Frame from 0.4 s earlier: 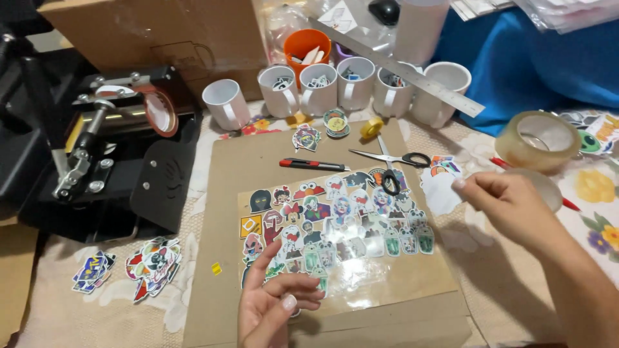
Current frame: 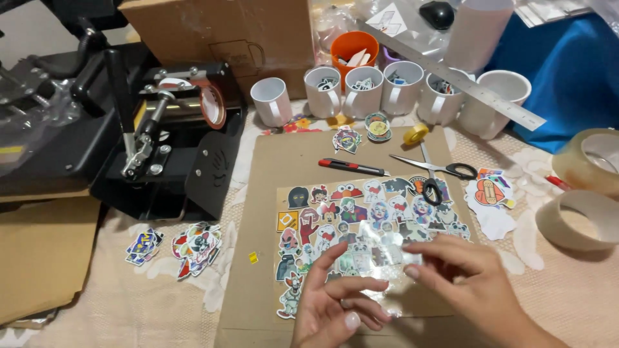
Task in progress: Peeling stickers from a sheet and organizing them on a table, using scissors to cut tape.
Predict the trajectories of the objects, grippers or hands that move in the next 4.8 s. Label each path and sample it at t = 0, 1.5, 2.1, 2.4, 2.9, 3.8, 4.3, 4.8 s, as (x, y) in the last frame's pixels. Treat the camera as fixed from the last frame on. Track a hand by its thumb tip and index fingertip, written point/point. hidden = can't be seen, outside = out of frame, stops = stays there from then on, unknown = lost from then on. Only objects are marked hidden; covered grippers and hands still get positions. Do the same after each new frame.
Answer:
white-backed die-cut sticker: hidden hidden (203, 241) (232, 253) (319, 268) (329, 272) (338, 262) (477, 218)
left hand: (357, 314)/(345, 244) (289, 270)/(246, 240) (214, 264)/(185, 232) (225, 265)/(178, 243) (312, 275)/(276, 231) (316, 279)/(283, 235) (334, 268)/(283, 221) (348, 286)/(341, 245)
right hand: (414, 266)/(407, 249) (384, 250)/(381, 248) (383, 232)/(380, 229) (364, 251)/(362, 250) (330, 277)/(336, 280) (342, 264)/(339, 277) (349, 259)/(366, 282) (491, 226)/(487, 240)

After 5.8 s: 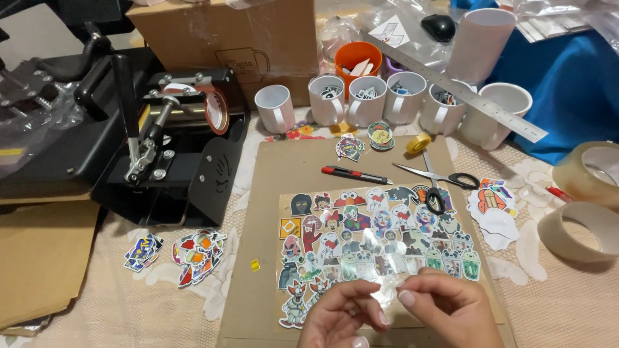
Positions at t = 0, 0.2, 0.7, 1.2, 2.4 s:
left hand: (369, 337)/(376, 289) (360, 337)/(367, 282) (356, 334)/(359, 279) (325, 302)/(286, 256) (206, 268)/(190, 262)
right hand: (404, 298)/(401, 292) (410, 288)/(402, 270) (392, 284)/(383, 264) (390, 288)/(388, 283) (383, 254)/(376, 248)

